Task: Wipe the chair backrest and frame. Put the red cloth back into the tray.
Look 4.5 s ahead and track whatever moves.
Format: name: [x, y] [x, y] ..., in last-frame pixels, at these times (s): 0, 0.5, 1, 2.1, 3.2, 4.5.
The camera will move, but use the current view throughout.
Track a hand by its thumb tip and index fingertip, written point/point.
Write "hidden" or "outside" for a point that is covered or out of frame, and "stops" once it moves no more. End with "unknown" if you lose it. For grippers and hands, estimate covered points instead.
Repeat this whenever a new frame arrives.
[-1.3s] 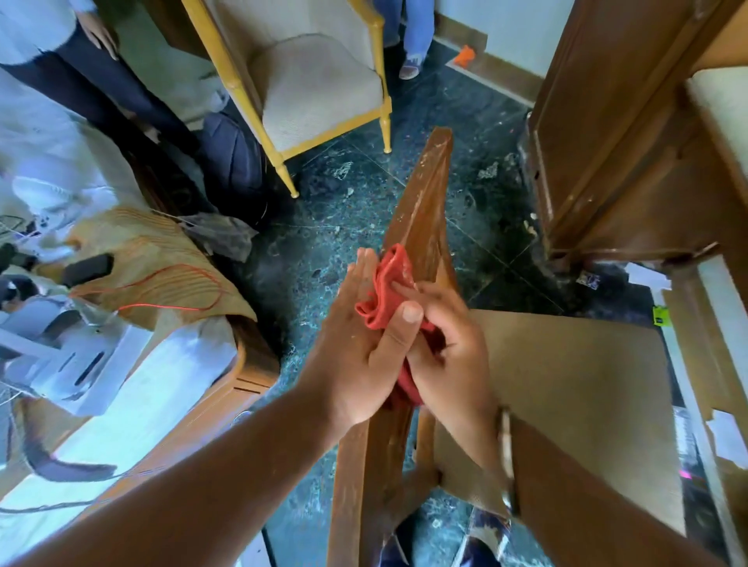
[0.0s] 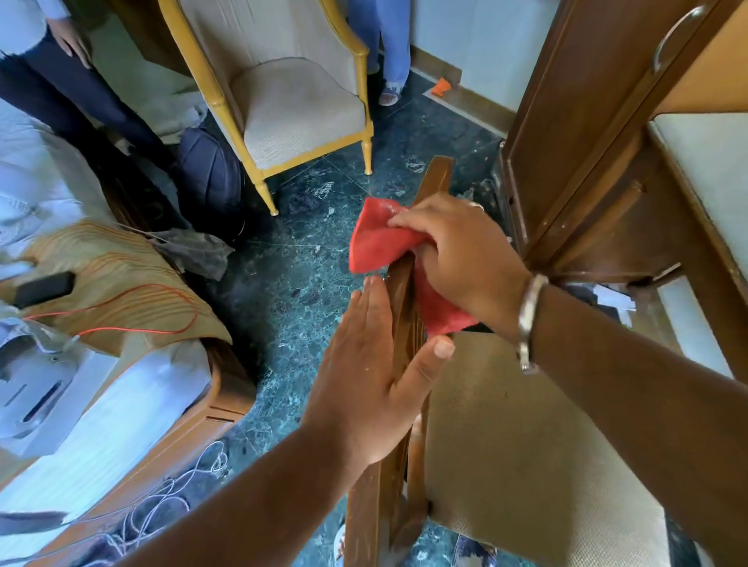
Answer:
red cloth: [400, 251] [410, 245] [429, 222] [405, 282] [359, 443] hidden
left hand: [444, 342]/[382, 274] [417, 322]/[374, 259] [458, 148]/[456, 147] [470, 168]/[466, 120] [461, 271]/[449, 217] unknown
right hand: [415, 235]/[390, 213] [423, 229]/[397, 214] [439, 217]/[412, 189] [407, 276]/[381, 244] [370, 432]/[336, 391] unknown

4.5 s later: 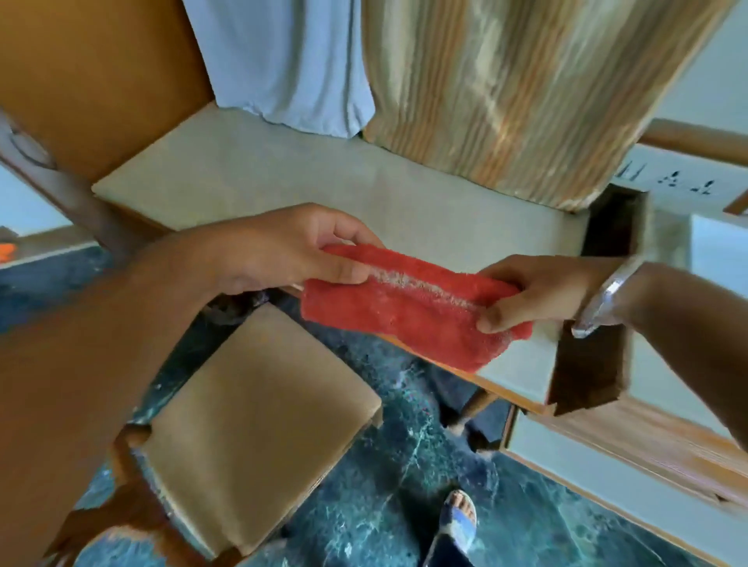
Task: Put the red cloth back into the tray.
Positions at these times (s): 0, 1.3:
red cloth: [411, 304] outside
left hand: [366, 275]/[383, 262] outside
right hand: [473, 326]/[460, 317] outside

